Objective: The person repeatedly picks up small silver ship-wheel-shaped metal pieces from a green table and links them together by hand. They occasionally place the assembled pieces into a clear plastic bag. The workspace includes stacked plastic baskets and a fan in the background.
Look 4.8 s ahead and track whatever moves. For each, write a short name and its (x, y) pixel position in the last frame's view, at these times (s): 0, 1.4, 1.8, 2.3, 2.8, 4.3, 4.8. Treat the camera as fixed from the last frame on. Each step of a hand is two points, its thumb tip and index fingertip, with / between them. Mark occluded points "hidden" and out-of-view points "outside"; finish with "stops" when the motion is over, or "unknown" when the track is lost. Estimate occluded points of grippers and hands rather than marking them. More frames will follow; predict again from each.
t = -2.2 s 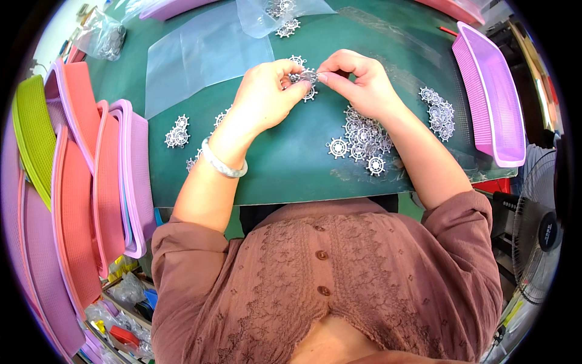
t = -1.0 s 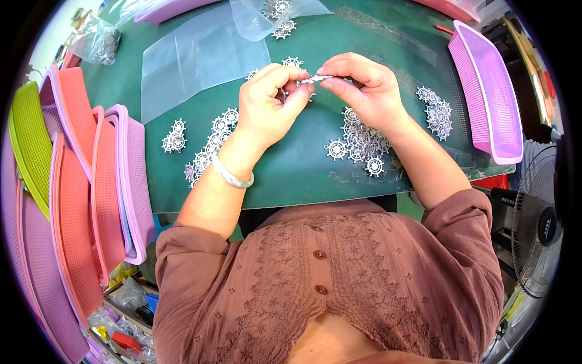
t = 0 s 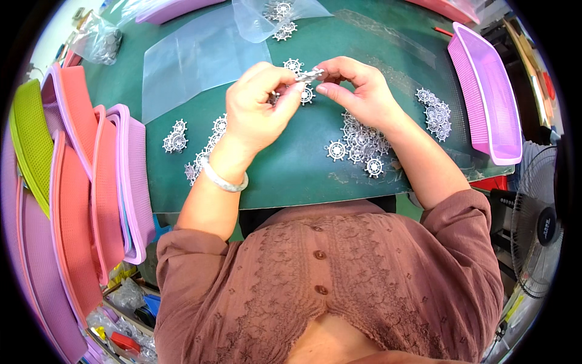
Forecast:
silver ship-wheel charm: (306, 93) (306, 93) (318, 112) (315, 98) (314, 90) stops
left hand: (299, 87)/(295, 83) (304, 107)/(299, 89) (313, 125)/(308, 103) (306, 103)/(308, 95) stops
right hand: (323, 88)/(319, 76) (322, 97)/(321, 87) (332, 112)/(319, 96) (323, 103)/(322, 95) (323, 95)/(321, 87) (322, 95)/(317, 81) (323, 98)/(319, 86)

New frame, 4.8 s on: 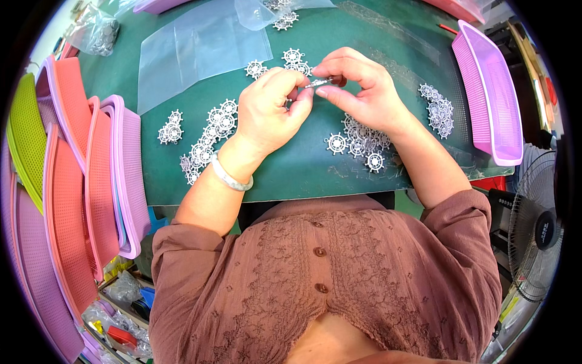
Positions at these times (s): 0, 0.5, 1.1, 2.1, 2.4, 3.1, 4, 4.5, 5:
left hand: (304, 91)/(304, 85) (308, 93)/(305, 82) (304, 89)/(305, 81) (313, 94)/(311, 86) (312, 92)/(310, 83) (312, 93)/(312, 87) (303, 78)/(306, 78) (296, 74)/(298, 78) (298, 75)/(300, 79)
right hand: (324, 90)/(320, 76) (326, 87)/(323, 79) (328, 86)/(321, 77) (326, 88)/(320, 79) (327, 87)/(320, 77) (326, 89)/(318, 80) (320, 87)/(307, 70) (324, 84)/(312, 64) (325, 84)/(314, 64)

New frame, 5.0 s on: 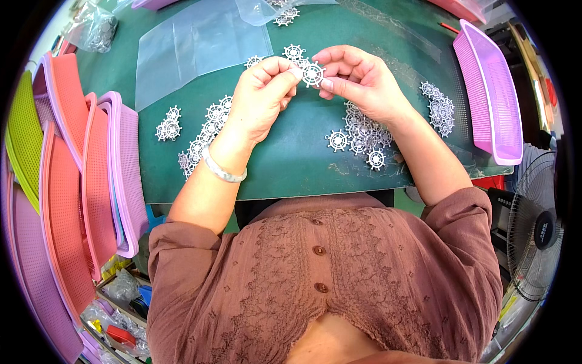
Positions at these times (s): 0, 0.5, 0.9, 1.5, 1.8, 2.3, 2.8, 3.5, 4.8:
silver ship-wheel charm: hidden (285, 98) (286, 99) (284, 100) (283, 100) (295, 116) (294, 106) (296, 110) (304, 87)
silver ship-wheel charm: (312, 75) (313, 73) (313, 73) (313, 74) (313, 75) (321, 85) (312, 71) (316, 74) (328, 73)
left hand: (299, 71)/(301, 75) (292, 67)/(303, 74) (292, 65)/(302, 73) (291, 66)/(301, 76) (292, 66)/(302, 75) (311, 93)/(321, 93) (302, 75)/(317, 84) (306, 80)/(320, 89) (302, 87)/(308, 54)
right hand: (327, 81)/(315, 60) (325, 81)/(316, 59) (327, 78)/(316, 59) (326, 80)/(316, 63) (326, 79)/(317, 64) (329, 74)/(317, 69) (327, 70)/(319, 65) (326, 70)/(319, 71) (334, 66)/(329, 66)

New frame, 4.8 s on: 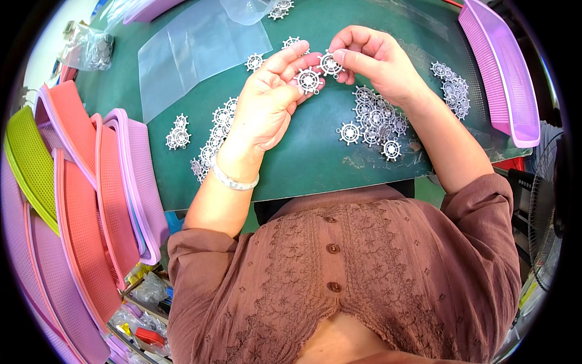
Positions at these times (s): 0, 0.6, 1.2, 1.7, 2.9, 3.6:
silver ship-wheel charm: (307, 81) (312, 85) (293, 84) (266, 75) (297, 95) hidden
silver ship-wheel charm: (331, 63) (326, 85) (294, 83) (268, 74) (298, 95) hidden
silver ship-wheel charm: (303, 58) (303, 58) (303, 58) (300, 58) (310, 63) (318, 66)
left hand: (305, 81)/(307, 45) (314, 91)/(310, 46) (294, 80)/(302, 60) (262, 65)/(272, 46) (304, 70)/(310, 68) (304, 75)/(307, 63)
right hand: (336, 55)/(331, 56) (328, 80)/(318, 71) (331, 57)/(326, 49) (311, 66)/(299, 45) (326, 69)/(318, 52) (326, 73)/(319, 60)

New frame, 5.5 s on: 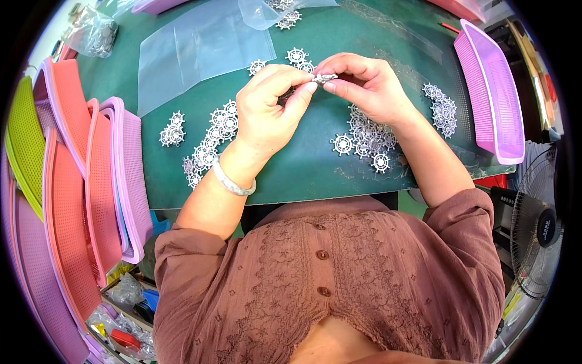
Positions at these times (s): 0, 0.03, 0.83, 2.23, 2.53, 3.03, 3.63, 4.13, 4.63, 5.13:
silver ship-wheel charm: (324, 78) (324, 78) (327, 81) (320, 79) (315, 78) stops
left hand: (310, 87)/(309, 78) (310, 87)/(309, 78) (314, 90)/(313, 79) (304, 78)/(311, 82) (298, 74)/(307, 79) stops

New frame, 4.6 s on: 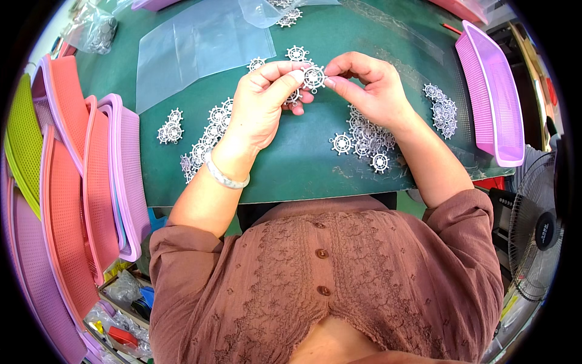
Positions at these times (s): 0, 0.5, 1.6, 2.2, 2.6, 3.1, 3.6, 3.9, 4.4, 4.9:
silver ship-wheel charm: (292, 95) (292, 95) (292, 101) (291, 102) (296, 103) (281, 92) (277, 89) (284, 93) (295, 95) (298, 93)
silver ship-wheel charm: (293, 95) (293, 95) (293, 101) (292, 102) (297, 103) (282, 92) (278, 89) (285, 93) (296, 95) (299, 93)
silver ship-wheel charm: (314, 77) (314, 77) (318, 77) (316, 79) (319, 44) hidden hidden hidden hidden hidden
silver ship-wheel charm: (296, 55) (296, 55) (296, 55) (296, 55) (296, 55) (296, 55) (296, 56) (302, 61) (312, 70) (320, 76)
left hand: (297, 73)/(308, 68) (296, 71)/(307, 67) (302, 76)/(308, 74) (300, 77)/(307, 77) (306, 77)/(313, 84) (285, 68)/(293, 69) (279, 66)/(287, 65) (291, 68)/(295, 65) (296, 71)/(304, 67) (306, 79)/(310, 67)

